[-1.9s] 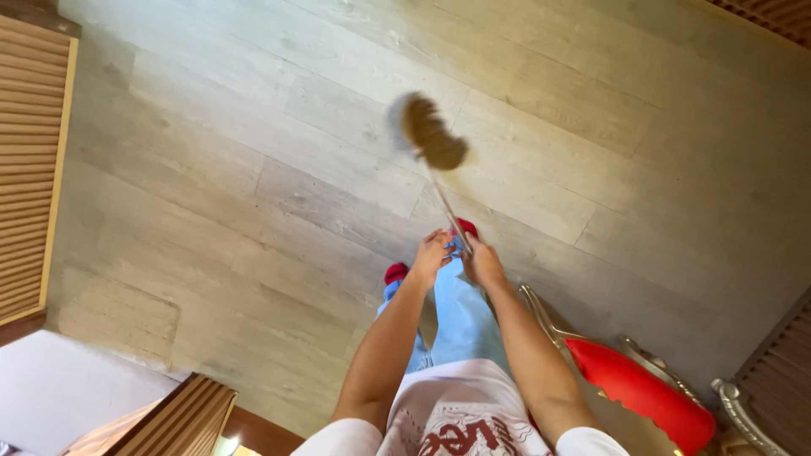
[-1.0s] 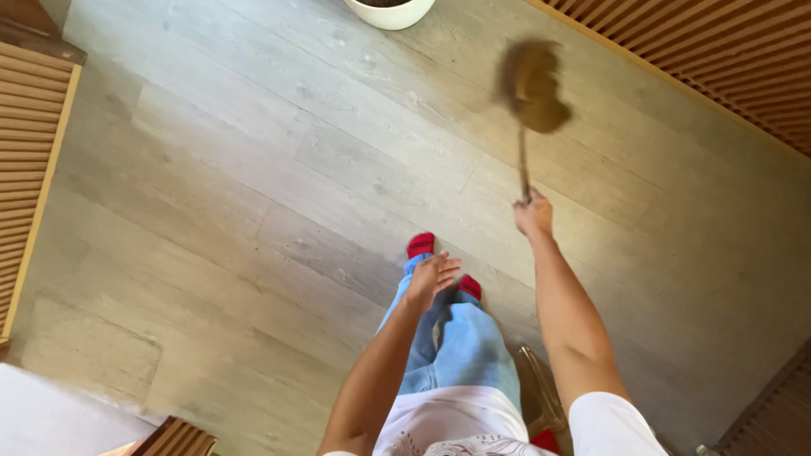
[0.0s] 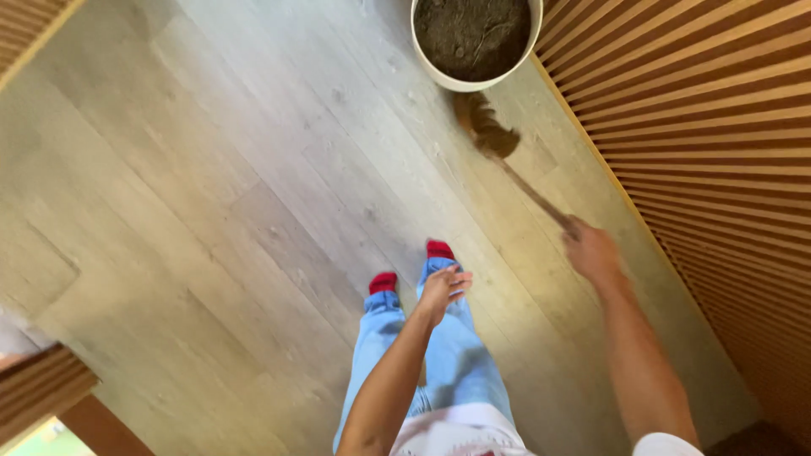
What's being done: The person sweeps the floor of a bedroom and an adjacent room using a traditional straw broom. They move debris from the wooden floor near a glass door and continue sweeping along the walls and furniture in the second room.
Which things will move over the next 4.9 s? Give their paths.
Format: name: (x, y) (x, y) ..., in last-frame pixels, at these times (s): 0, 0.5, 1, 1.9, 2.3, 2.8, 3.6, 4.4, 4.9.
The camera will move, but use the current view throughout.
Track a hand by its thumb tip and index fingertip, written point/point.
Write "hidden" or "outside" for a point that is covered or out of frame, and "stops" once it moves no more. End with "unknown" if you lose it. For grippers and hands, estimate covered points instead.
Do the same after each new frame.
straw broom with wooden handle: (507, 168) (437, 169) (499, 180) (365, 206) (281, 295) (417, 295) (300, 221) (255, 175) (252, 51)
left hand: (456, 277)/(458, 268) (436, 259)/(441, 252) (442, 255)/(456, 251) (379, 306)/(394, 298) (367, 325)/(382, 313) (421, 299)/(410, 290) (382, 255)/(392, 243) (359, 179)/(379, 178) (310, 186)/(329, 181)
right hand: (563, 237)/(570, 218) (472, 253)/(476, 230) (535, 258)/(545, 246) (416, 266)/(424, 246) (354, 317)/(356, 302) (445, 324)/(452, 323) (384, 260)/(394, 238) (340, 198)/(335, 181) (302, 112)/(306, 100)

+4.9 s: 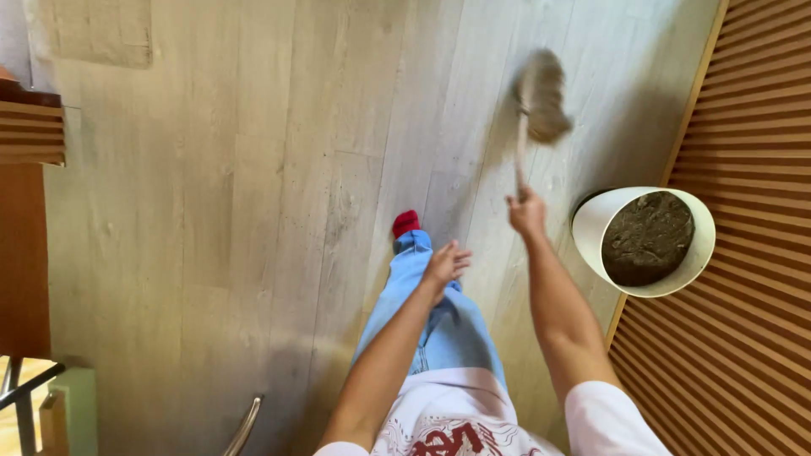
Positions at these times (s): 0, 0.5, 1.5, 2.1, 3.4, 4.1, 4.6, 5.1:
straw broom with wooden handle: (523, 127) (381, 183) (489, 4) outside outside (345, 65) (301, 56) outside
left hand: (458, 248)/(468, 252) (483, 239)/(482, 244) (553, 118)/(531, 122) (497, 75)/(494, 76) (435, 81)/(431, 75) (431, 95)/(433, 90) (381, 129)/(383, 128) (337, 9)/(354, 10)
right hand: (509, 199)/(518, 193) (474, 255)/(475, 247) (568, 74)/(570, 62) outside outside (467, 33)/(457, 16) (382, 70)/(376, 59) outside

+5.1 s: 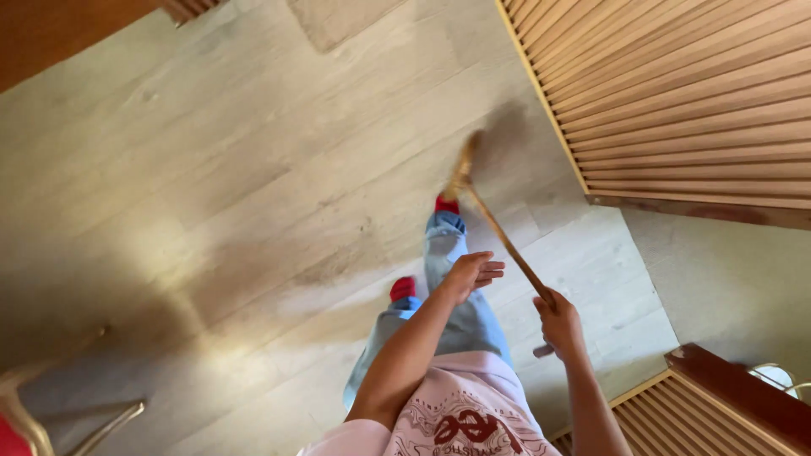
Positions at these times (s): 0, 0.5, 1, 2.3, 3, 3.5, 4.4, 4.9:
straw broom with wooden handle: (488, 215) (577, 170) (403, 26) outside outside outside (533, 96) (541, 120)
left hand: (488, 254)/(494, 254) (493, 179)/(497, 182) (403, 74)/(406, 79) outside outside (376, 12)/(371, 25) (445, 51)/(446, 57) (446, 60)/(446, 62)
right hand: (536, 300)/(538, 294) (582, 214)/(589, 221) (512, 60)/(504, 62) (417, 29)/(418, 40) (386, 9)/(396, 16) (352, 11)/(367, 22) (450, 103)/(451, 115) (450, 122)/(449, 131)

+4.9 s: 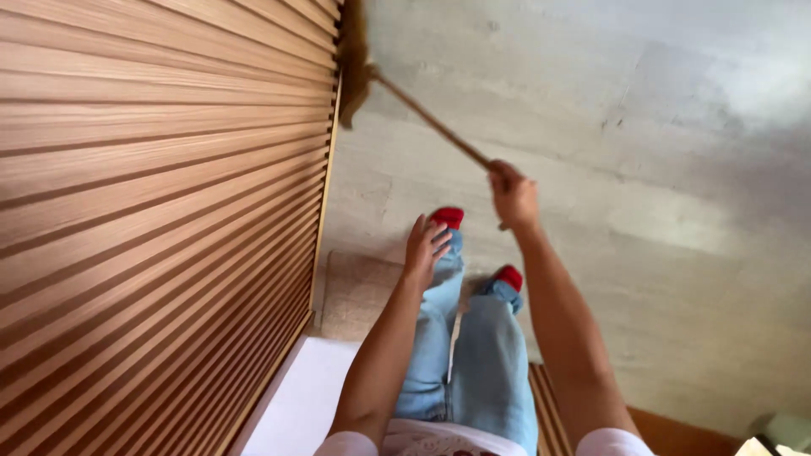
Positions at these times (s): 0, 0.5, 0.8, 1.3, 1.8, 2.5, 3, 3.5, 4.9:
straw broom with wooden handle: (393, 89) (407, 31) (467, 11) (438, 132) (595, 150) (565, 214) (652, 201) (527, 51) (655, 69)
left hand: (431, 226)/(422, 219) (467, 180)/(457, 169) (451, 154)/(439, 144) (468, 194)/(454, 187) (506, 221)/(498, 212) (530, 238)/(526, 238) (577, 233)/(572, 224) (506, 124)/(498, 123) (542, 151)/(529, 151)
right hand: (491, 177)/(495, 166) (514, 153)/(511, 144) (531, 112)/(538, 102) (557, 245)/(553, 225) (668, 269)/(672, 253) (645, 295)/(644, 279) (765, 366)/(761, 335) (601, 170)/(600, 158) (700, 206)/(702, 201)

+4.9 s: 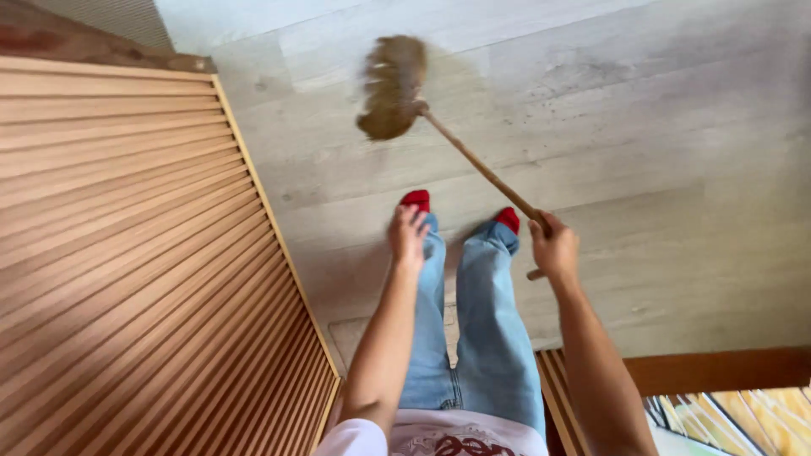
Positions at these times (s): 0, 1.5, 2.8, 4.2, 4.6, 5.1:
straw broom with wooden handle: (437, 125) (798, 266) (594, 212) (682, 118) (523, 78) (606, 115)
left hand: (405, 210)/(406, 206) (587, 240)/(561, 215) (553, 252)/(547, 248) (600, 218)/(595, 209) (543, 210)/(536, 199) (537, 201)/(529, 190)
right hand: (530, 222)/(535, 211) (725, 352)/(758, 342) (558, 302)/(567, 295) (774, 255)/(779, 231) (610, 166)/(603, 138) outside

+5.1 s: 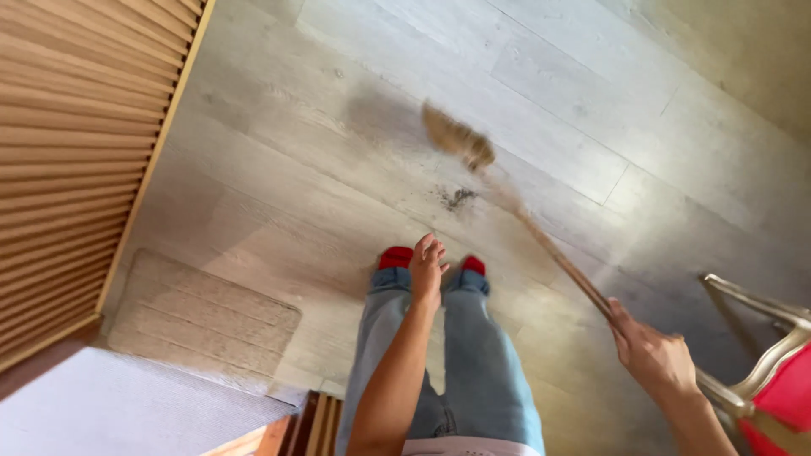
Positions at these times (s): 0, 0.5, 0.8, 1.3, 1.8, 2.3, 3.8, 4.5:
straw broom with wooden handle: (517, 212) (523, 182) (551, 184) (662, 32) (536, 15) outside (485, 150) (455, 218)
left hand: (435, 244)/(433, 235) (484, 242)/(474, 234) (540, 216)/(526, 204) (519, 136)/(504, 134) (572, 88)/(553, 93) (519, 129)/(504, 134) (563, 246)/(544, 243) (531, 267)/(512, 266)
right hand: (615, 330)/(613, 300) (583, 268)/(586, 243) (665, 271)/(666, 244) (665, 57)/(667, 66) (684, 41)/(674, 19) (565, 29)/(549, 18) (567, 171)/(557, 157) (590, 176)/(564, 167)

